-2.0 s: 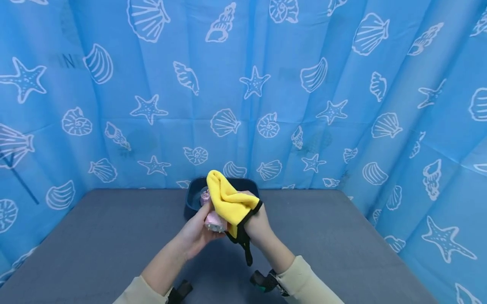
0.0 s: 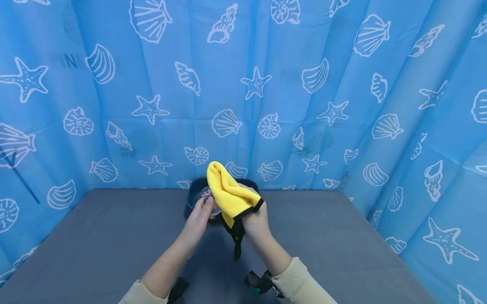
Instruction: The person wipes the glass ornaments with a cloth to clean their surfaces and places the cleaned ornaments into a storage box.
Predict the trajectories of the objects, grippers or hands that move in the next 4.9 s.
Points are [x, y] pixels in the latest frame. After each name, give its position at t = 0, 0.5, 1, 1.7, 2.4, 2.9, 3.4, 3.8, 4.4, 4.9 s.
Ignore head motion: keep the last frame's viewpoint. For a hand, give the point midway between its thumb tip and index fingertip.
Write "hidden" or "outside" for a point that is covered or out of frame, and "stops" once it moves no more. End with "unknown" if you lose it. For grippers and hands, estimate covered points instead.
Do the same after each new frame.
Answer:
yellow cloth with black trim: [231, 196] [225, 195] [244, 186] [237, 193] [230, 198] [224, 199] [232, 194] [235, 194] [229, 207] [230, 205]
glass globe ornament with pink base: [212, 207] [218, 205] [224, 202] [219, 207] [212, 209] [210, 212] [216, 211] [213, 208] [211, 209] [212, 213]
left hand: [220, 199] [221, 198] [226, 202] [227, 205] [225, 204] [224, 207] [229, 209] [221, 210] stops
right hand: [237, 191] [232, 197] [247, 184] [239, 186] [235, 190] [230, 196] [235, 194] [241, 187] [240, 204] [242, 199]

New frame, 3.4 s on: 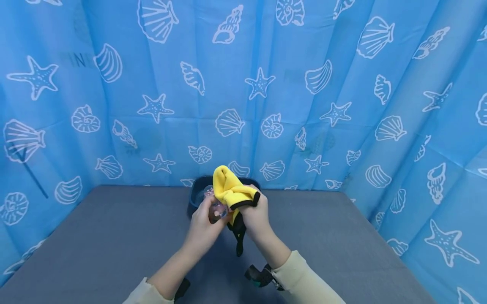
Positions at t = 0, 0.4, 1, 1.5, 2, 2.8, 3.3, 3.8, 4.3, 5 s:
yellow cloth with black trim: [234, 193] [237, 193] [232, 204] [233, 203] [237, 204] [227, 210] [219, 207] [231, 209] [222, 211] [228, 206]
glass globe ornament with pink base: [219, 209] [216, 205] [214, 207] [215, 210] [213, 206] [211, 215] [207, 217] [210, 215] [208, 218] [213, 217]
left hand: [232, 207] [224, 207] [226, 204] [225, 207] [220, 208] [222, 213] [222, 216] [219, 215] [220, 217] [224, 214]
right hand: [238, 193] [243, 185] [242, 202] [245, 198] [247, 194] [236, 206] [232, 214] [243, 208] [235, 213] [237, 204]

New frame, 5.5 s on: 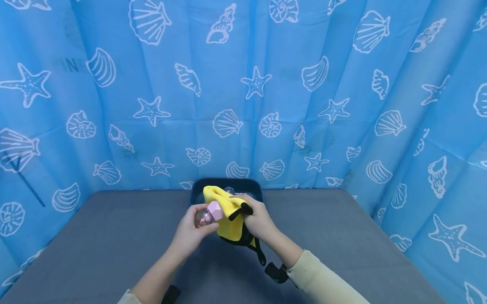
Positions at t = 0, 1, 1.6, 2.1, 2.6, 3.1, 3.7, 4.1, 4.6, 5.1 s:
yellow cloth with black trim: [230, 215] [229, 205] [234, 205] [232, 212] [232, 216] [239, 218] [237, 225] [242, 219] [242, 225] [249, 222]
glass globe ornament with pink base: [208, 215] [208, 215] [207, 213] [208, 214] [208, 214] [210, 214] [215, 214] [216, 215] [219, 215] [220, 210]
left hand: [218, 215] [216, 215] [215, 213] [215, 212] [217, 213] [219, 213] [224, 213] [226, 214] [228, 215] [229, 208]
right hand: [240, 204] [240, 194] [245, 197] [244, 202] [242, 205] [247, 204] [246, 210] [253, 204] [252, 209] [261, 207]

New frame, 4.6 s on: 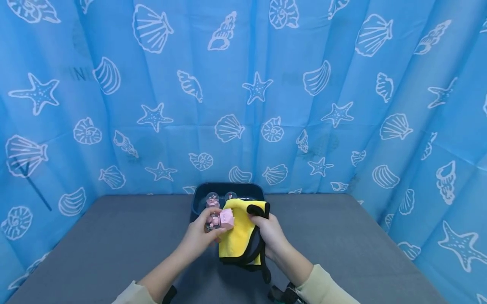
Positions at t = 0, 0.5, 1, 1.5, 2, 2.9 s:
yellow cloth with black trim: [243, 231] [249, 227] [281, 226] [298, 233] [301, 237] [298, 239]
glass globe ornament with pink base: [220, 220] [221, 215] [228, 203] [243, 201] [248, 200] [249, 204]
left hand: [229, 220] [230, 213] [235, 200] [251, 198] stops
right hand: [252, 214] [262, 213] [295, 212] [314, 219] [316, 223] [313, 225]

